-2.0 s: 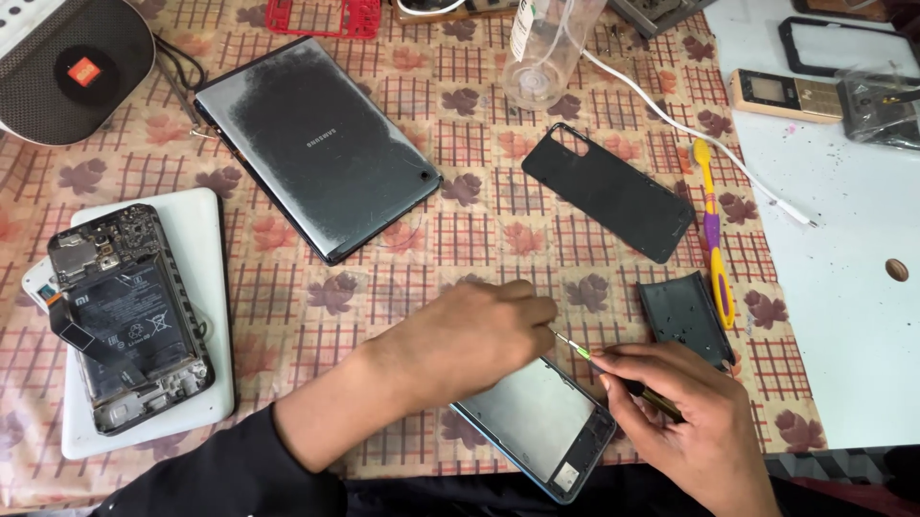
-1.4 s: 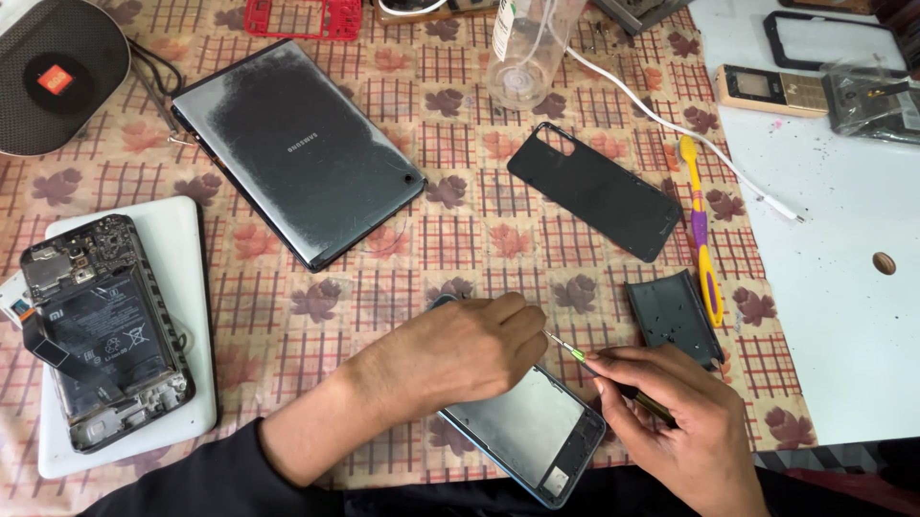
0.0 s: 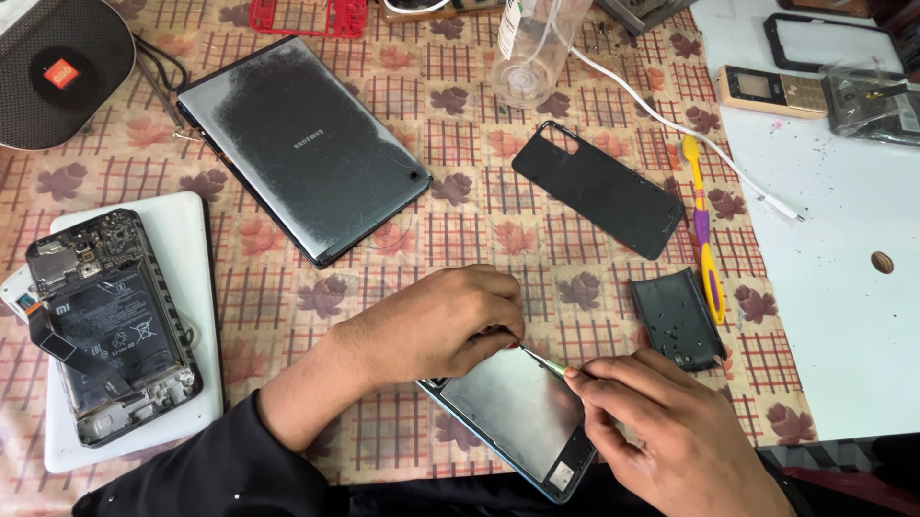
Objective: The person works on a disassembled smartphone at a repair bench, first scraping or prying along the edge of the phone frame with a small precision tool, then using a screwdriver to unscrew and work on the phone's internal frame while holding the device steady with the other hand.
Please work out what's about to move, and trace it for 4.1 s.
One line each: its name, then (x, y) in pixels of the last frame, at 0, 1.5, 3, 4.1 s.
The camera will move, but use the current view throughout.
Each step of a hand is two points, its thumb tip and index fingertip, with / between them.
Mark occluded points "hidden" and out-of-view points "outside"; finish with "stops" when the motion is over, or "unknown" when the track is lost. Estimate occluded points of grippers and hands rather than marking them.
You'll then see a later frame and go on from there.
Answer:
black and green precision screwdriver: (588, 389) (590, 386) (585, 359) (574, 372)
left hand: (510, 348)/(515, 344) (513, 351)/(521, 345) (489, 347)/(507, 329) (489, 336)/(496, 324)
right hand: (587, 412)/(579, 382) (586, 403)/(582, 380) (538, 361)/(533, 335) (521, 329)/(525, 328)

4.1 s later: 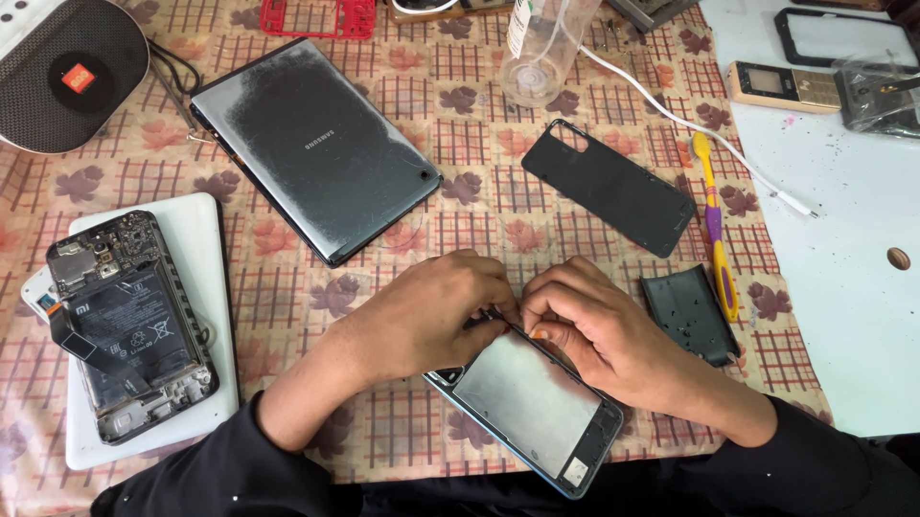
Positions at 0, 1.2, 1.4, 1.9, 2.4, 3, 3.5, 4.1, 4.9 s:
blue smartphone with exposed silver plate: (523, 398) (526, 401) (525, 399) (523, 397) (517, 394) (513, 390) (511, 389) (505, 382) (513, 387)
black and green precision screwdriver: (585, 371) (606, 382) (606, 382) (594, 381) (608, 385) (599, 374) (598, 376) (596, 370) (588, 372)
left hand: (499, 335)/(505, 323) (526, 345)/(531, 335) (517, 331)/(540, 310) (500, 269)/(488, 261) (503, 333)/(505, 320) (502, 327)/(510, 323) (502, 328)/(508, 322) (502, 325)/(513, 320) (476, 297)/(492, 297)
right hand: (531, 328)/(535, 327) (559, 329)/(566, 314) (579, 299)/(566, 279) (612, 414)/(588, 362) (624, 414)/(602, 359) (604, 401)/(585, 349) (600, 399)/(576, 342) (604, 398)/(573, 340) (589, 398)/(571, 342)

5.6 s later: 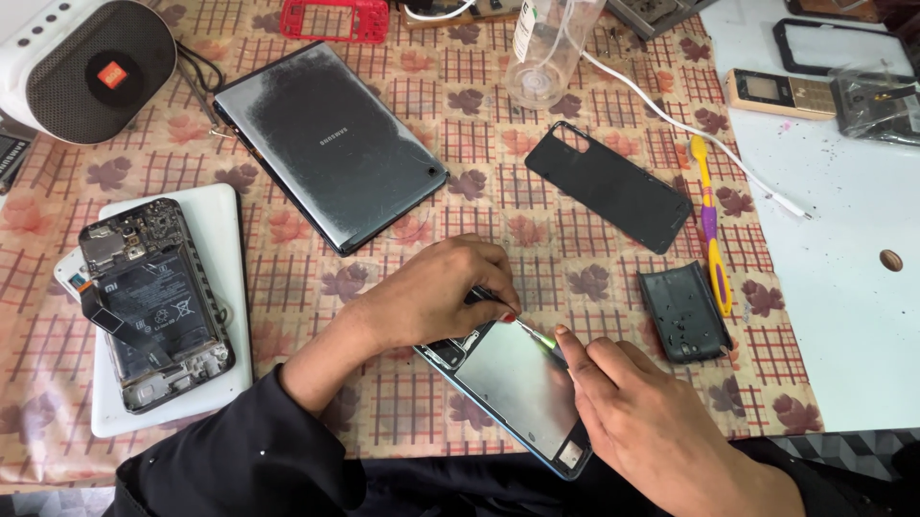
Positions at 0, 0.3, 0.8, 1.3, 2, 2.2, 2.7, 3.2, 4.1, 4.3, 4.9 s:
blue smartphone with exposed silver plate: (510, 379) (512, 381) (514, 383) (516, 384) (517, 385) (519, 384) (512, 385) (523, 390) stops
black and green precision screwdriver: (576, 366) (590, 373) (590, 369) (597, 379) (596, 381) (601, 380) (584, 374) (620, 365) (603, 348) (591, 322) (586, 335)
left hand: (502, 317)/(510, 313) (504, 316)/(511, 314) (503, 316)/(512, 314) (504, 311)/(512, 310) (507, 313)/(513, 311) (507, 312)/(515, 312) (505, 320)/(515, 317) (515, 340)/(520, 331) (505, 321)/(525, 298) (501, 312)/(515, 290) (479, 260)/(473, 261)
right hand: (580, 397)/(564, 331) (602, 413)/(584, 341) (591, 401)/(577, 334) (617, 429)/(591, 366) (609, 422)/(584, 362) (607, 419)/(587, 358) (595, 412)/(567, 350) (623, 384)/(608, 338) (601, 362)/(586, 319) (585, 338)/(572, 295) (542, 343)/(540, 328)

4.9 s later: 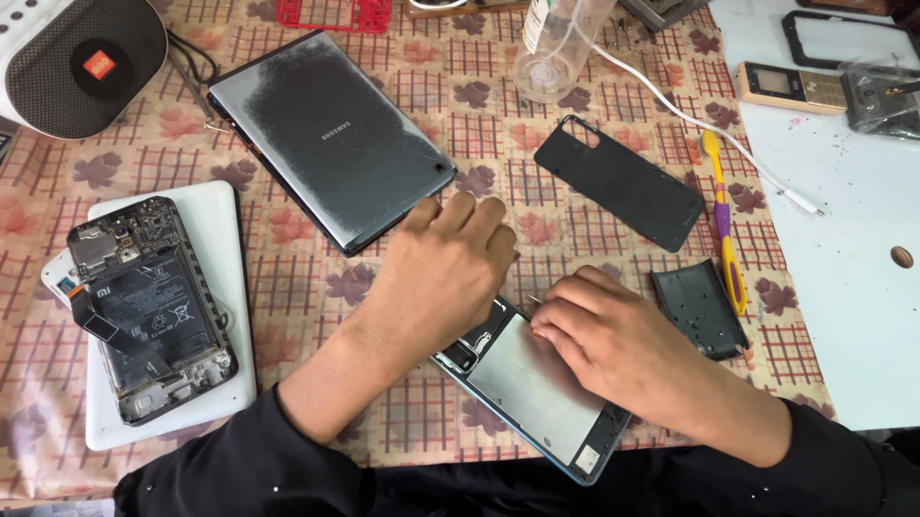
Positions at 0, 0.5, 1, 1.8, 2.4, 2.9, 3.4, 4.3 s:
black and green precision screwdriver: (592, 333) hidden hidden hidden (590, 356) (597, 359) (597, 359) (612, 367)
left hand: (484, 258)/(478, 259) (516, 271)/(495, 275) (531, 331)/(523, 316) (521, 308)/(517, 289) (502, 299)/(504, 282) (518, 311)/(520, 311) (517, 271)/(510, 264) (501, 307)/(498, 296)
right hand: (548, 342)/(545, 327) (551, 324)/(549, 309) (559, 325)/(554, 312) (549, 318)/(557, 294) (535, 309)/(534, 299) (553, 289)/(553, 286) (570, 282)/(577, 269) (608, 381)/(613, 338)

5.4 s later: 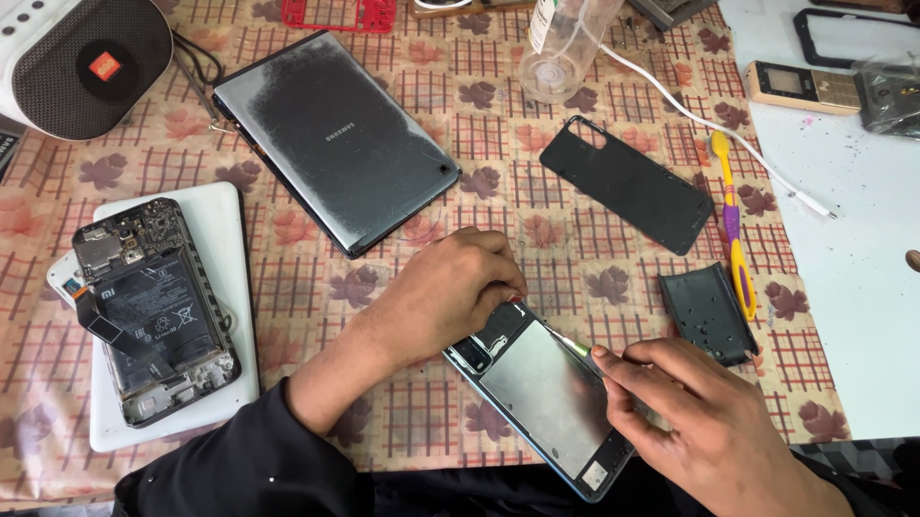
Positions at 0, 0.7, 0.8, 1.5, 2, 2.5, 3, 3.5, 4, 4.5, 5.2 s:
black and green precision screwdriver: (611, 372) (612, 371) (617, 376) (602, 366) (608, 375) (586, 353) (625, 337) (595, 347) (647, 335) (636, 325) (611, 358)
left hand: (511, 296)/(517, 295) (511, 294)/(516, 293) (511, 294)/(517, 292) (507, 295)/(512, 295) (510, 295)/(513, 294) (512, 293)/(512, 291) (489, 281)/(522, 248) (512, 308)/(510, 305) (512, 304)/(513, 308) (511, 304)/(519, 292) (505, 300)/(505, 295)
right hand: (610, 396)/(611, 366) (613, 389)/(611, 361) (618, 390)/(619, 364) (594, 383)/(597, 358) (603, 394)/(606, 366) (571, 370)/(570, 336) (621, 350)/(616, 314) (593, 364)/(580, 326) (658, 347)/(643, 309) (641, 335)/(629, 302) (617, 375)/(598, 338)

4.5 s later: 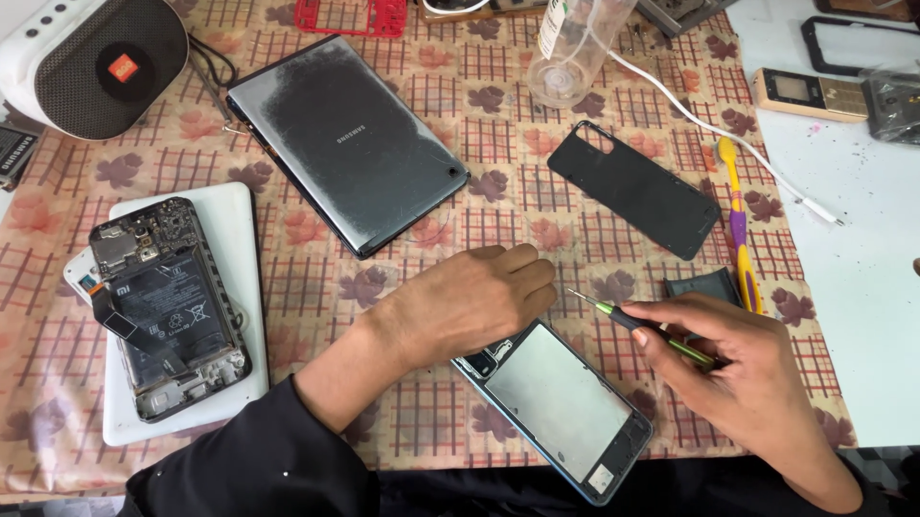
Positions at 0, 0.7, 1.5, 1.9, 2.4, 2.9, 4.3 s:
black and green precision screwdriver: (641, 329) (618, 362) (597, 356) (581, 338) (585, 329) (580, 263) (522, 287)
left hand: (517, 307)/(524, 295) (510, 302)/(510, 297) (506, 302)/(512, 296) (502, 297)/(512, 290) (443, 343)/(481, 271) (451, 351)/(501, 286) (450, 350)/(513, 288)
right hand: (646, 339)/(634, 307) (621, 379)/(602, 342) (589, 376)/(586, 353) (571, 354)/(560, 319) (582, 344)/(571, 316) (594, 276)/(555, 266) (547, 308)/(502, 299)

